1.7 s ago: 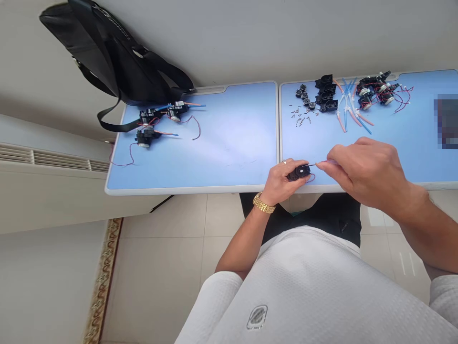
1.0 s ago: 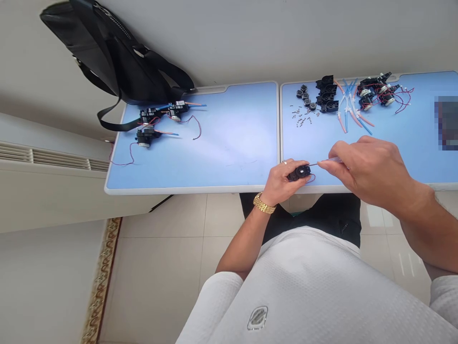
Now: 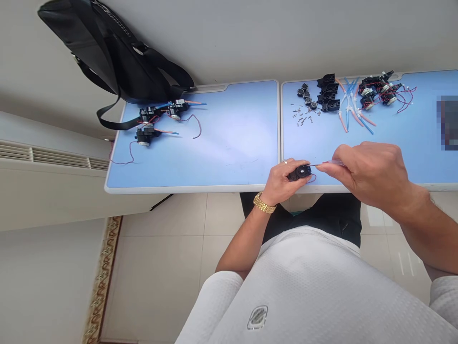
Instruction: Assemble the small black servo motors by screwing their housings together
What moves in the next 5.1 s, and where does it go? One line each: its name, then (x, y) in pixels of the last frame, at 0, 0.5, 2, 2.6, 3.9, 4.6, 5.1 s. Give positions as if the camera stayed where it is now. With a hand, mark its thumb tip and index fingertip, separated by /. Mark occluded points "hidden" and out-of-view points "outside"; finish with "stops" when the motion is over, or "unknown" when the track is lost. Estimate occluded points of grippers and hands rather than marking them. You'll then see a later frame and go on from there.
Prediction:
thin screwdriver with clear and red handle: (331, 163) (331, 163) (331, 166) (332, 164) (343, 124) stops
right hand: (320, 166)/(339, 170) (321, 163)/(336, 168) (323, 167)/(331, 176) (322, 164)/(335, 169) (337, 125)/(336, 123) stops

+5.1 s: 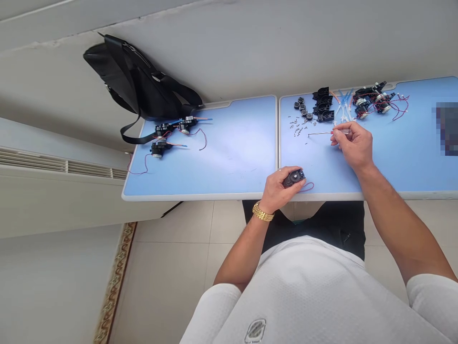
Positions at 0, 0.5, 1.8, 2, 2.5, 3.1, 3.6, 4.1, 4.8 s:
thin screwdriver with clear and red handle: (336, 132) (334, 134) (332, 173) (332, 173) (334, 173) (335, 175) (331, 177) (333, 176) (335, 170)
tiny screw: (308, 136) (303, 139) (300, 180) (301, 180) hidden hidden hidden hidden hidden
right hand: (334, 132)/(334, 131) (333, 132)/(335, 133) (333, 173)/(334, 171) (334, 172)/(333, 171) (335, 171)/(333, 171) (338, 175)/(335, 176) (337, 176)/(333, 181) (337, 174)/(335, 178) (336, 169)/(334, 171)

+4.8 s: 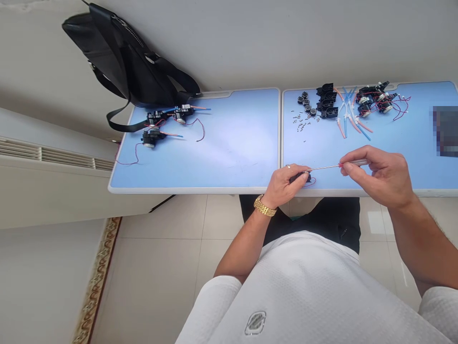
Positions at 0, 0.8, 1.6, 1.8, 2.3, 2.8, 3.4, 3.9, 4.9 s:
thin screwdriver with clear and red handle: (341, 165) (339, 165) (340, 166) (341, 166) (338, 161) (329, 158) (346, 147) (343, 174) (336, 178)
left hand: (307, 174)/(312, 173) (308, 174)/(313, 175) (307, 176)/(314, 176) (307, 177)/(315, 176) (311, 181)/(316, 180) (312, 181)/(315, 182) (315, 181)/(310, 166) (308, 176)/(307, 166) (311, 179)/(310, 168)
right hand: (342, 165)/(340, 167) (343, 165)/(339, 166) (343, 166)/(340, 168) (346, 164)/(342, 169) (334, 159)/(340, 165) (328, 155)/(331, 158) (348, 141)/(351, 148) (349, 176)/(343, 181) (338, 179)/(332, 183)

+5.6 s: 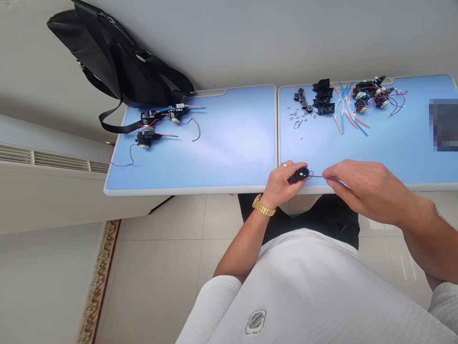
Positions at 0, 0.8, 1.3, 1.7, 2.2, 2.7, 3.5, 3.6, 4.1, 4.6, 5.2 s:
right hand: (331, 180)/(326, 183) (324, 174)/(337, 180) (324, 176)/(336, 182) (329, 175)/(329, 179) (325, 175)/(323, 174) (323, 177)/(329, 177) (325, 174)/(331, 180) (320, 176)/(337, 181) (320, 170)/(337, 178) (322, 167)/(329, 177) (320, 172)/(327, 180)

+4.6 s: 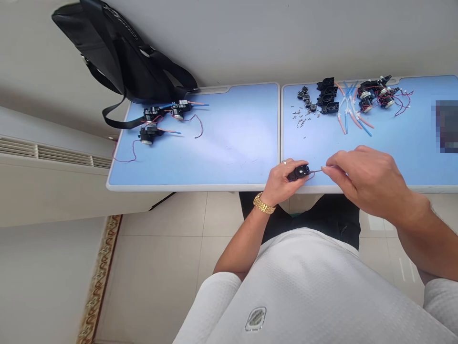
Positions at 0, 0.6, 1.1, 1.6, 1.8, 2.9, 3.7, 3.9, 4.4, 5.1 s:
right hand: (326, 167)/(332, 176) (324, 172)/(330, 179) (326, 172)/(324, 178) (321, 175)/(333, 181) (325, 176)/(328, 186) (324, 174)/(324, 181) (319, 169)/(333, 176) (323, 169)/(320, 167) (323, 170)/(323, 173) (324, 167)/(334, 180)

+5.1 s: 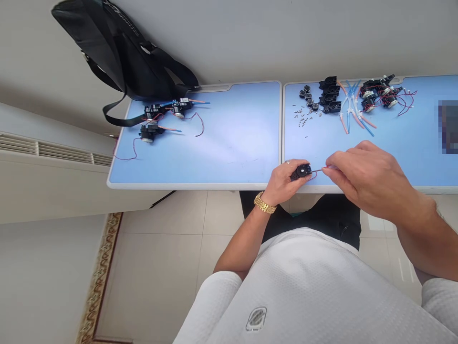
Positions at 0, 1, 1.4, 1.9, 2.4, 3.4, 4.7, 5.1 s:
thin screwdriver with clear and red handle: (329, 168) (330, 168) (329, 168) (329, 168) (329, 169) (332, 163) (358, 109) (351, 114)
left hand: (313, 175)/(310, 167) (313, 175)/(310, 167) (312, 175)/(310, 167) (313, 175)/(310, 167) (312, 175)/(309, 167) (309, 172)/(306, 158) (312, 172)/(304, 165) (311, 173)/(304, 166)
right hand: (327, 167)/(336, 179) (327, 169)/(330, 177) (326, 169)/(329, 169) (324, 169)/(335, 173) (324, 168)/(343, 179) (337, 161)/(339, 168) (357, 113)/(361, 109) (351, 118)/(351, 112)

